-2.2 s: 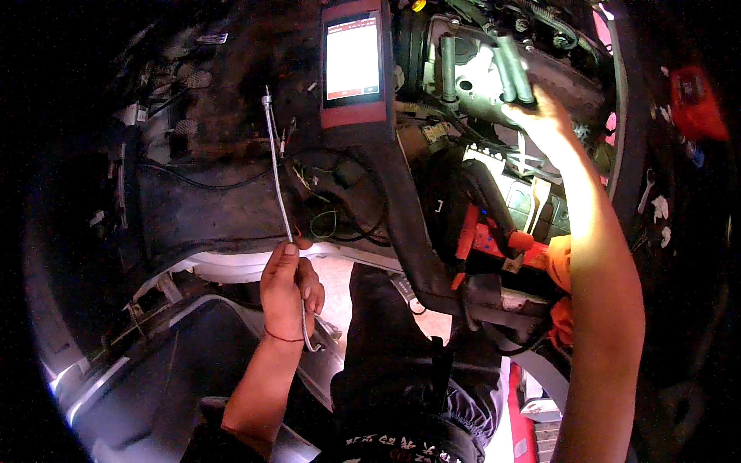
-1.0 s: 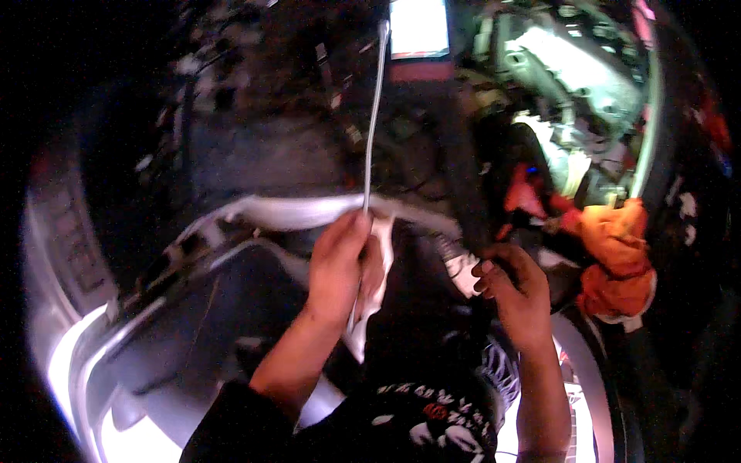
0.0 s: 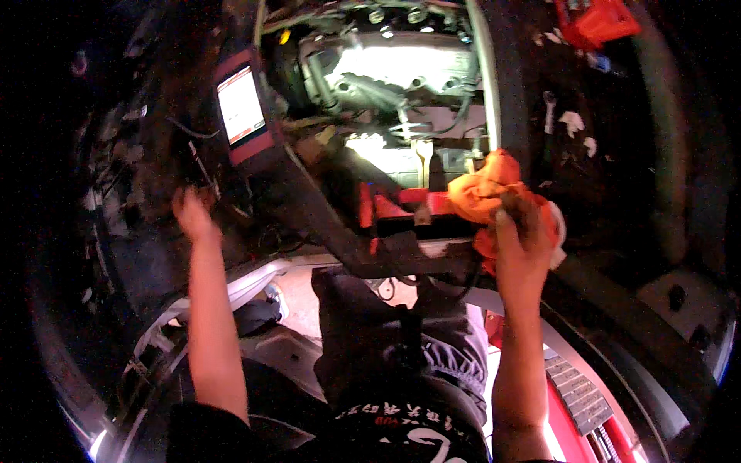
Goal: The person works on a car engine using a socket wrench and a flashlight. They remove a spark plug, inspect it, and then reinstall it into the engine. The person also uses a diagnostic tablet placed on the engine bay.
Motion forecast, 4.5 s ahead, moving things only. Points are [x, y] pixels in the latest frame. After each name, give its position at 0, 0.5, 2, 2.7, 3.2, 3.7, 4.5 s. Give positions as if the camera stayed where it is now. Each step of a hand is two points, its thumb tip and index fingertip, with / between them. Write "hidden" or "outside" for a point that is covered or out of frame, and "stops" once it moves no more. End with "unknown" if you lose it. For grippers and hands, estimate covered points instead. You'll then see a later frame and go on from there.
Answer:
ratchet wrench: [549, 120] [553, 136] [438, 219] [530, 215] [524, 206] [512, 196] [474, 166]
spark plug socket with extension bar: [205, 170] hidden [185, 175] [422, 119] [422, 129] [418, 113] [422, 109]
left hand: [194, 186]/[189, 183] [346, 297]/[334, 272] [186, 166]/[185, 174] [406, 154]/[417, 134] [428, 119]/[433, 130] [417, 133]/[417, 119] [437, 138]/[429, 135]
right hand: [502, 212]/[505, 201] [550, 139]/[555, 143] [443, 189]/[426, 201] [528, 193]/[513, 205] [524, 186]/[512, 196] [514, 180]/[497, 187] [463, 149]/[459, 156]

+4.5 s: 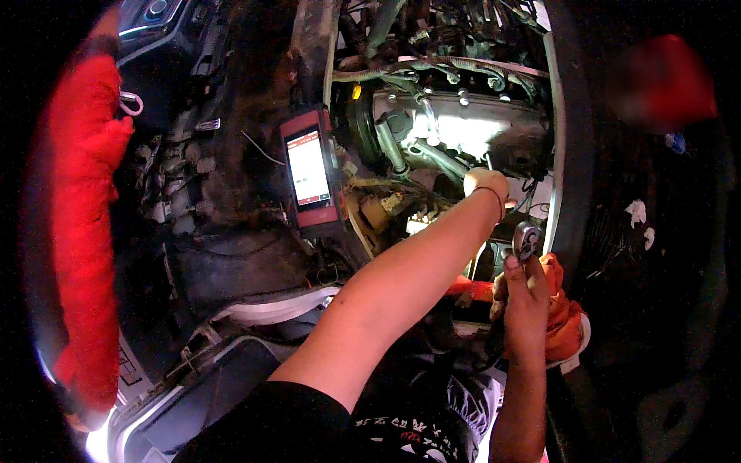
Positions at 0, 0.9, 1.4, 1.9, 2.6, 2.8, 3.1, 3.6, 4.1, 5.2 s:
ratchet wrench: [515, 278] [512, 275] [513, 281] [505, 335] [497, 331] [482, 343] [473, 354] [463, 371] [453, 373] [458, 359]
spark plug socket with extension bar: [492, 174] [491, 175] [485, 169] hidden hidden hidden hidden [489, 219] [492, 232] hidden
left hand: [501, 208]/[494, 203] [489, 228]/[486, 216] [488, 209]/[491, 200] [515, 172]/[512, 182] [498, 138]/[513, 147] [514, 155]/[516, 170] [512, 200]/[499, 208] [503, 210]/[489, 223] [468, 216]/[460, 219] [483, 230]/[469, 223]
right hand: [511, 257]/[508, 257] [506, 257]/[504, 269] [509, 262]/[506, 271] [502, 326]/[502, 313] [486, 328]/[490, 311] [471, 343]/[473, 326] [460, 359]/[466, 343] [451, 375]/[458, 350] [446, 376]/[451, 349] [447, 371]/[453, 341]

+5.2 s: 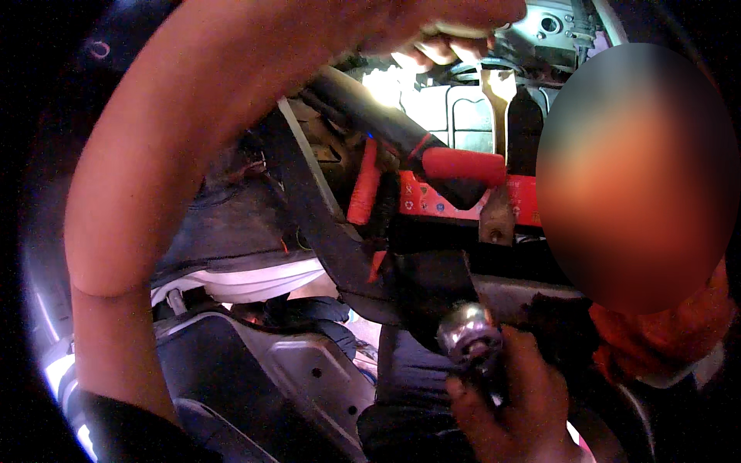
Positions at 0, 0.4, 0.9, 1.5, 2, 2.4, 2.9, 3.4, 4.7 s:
ratchet wrench: [484, 370] [503, 338] [509, 331] [521, 320] [520, 317] [542, 305] [510, 120] [463, 45] [523, 41]
spark plug socket with extension bar: hidden hidden [492, 8] [512, 32] [513, 42] [514, 51] [514, 62] [512, 45] hidden
left hand: [509, 87]/[484, 85] [545, 70]/[524, 85] [484, 28]/[459, 37] [559, 90]/[550, 103] [527, 60]/[525, 61] [515, 41]/[522, 49] [524, 14]/[498, 35] [439, 18]/[447, 24] [514, 2]/[493, 7]
right hand: [454, 397]/[475, 328] [474, 353]/[487, 314] [488, 336]/[490, 303] [499, 325]/[501, 296] [496, 320]/[505, 292] [513, 301]/[521, 274] [542, 52]/[513, 58] [517, 53]/[497, 61] [540, 70]/[533, 73]

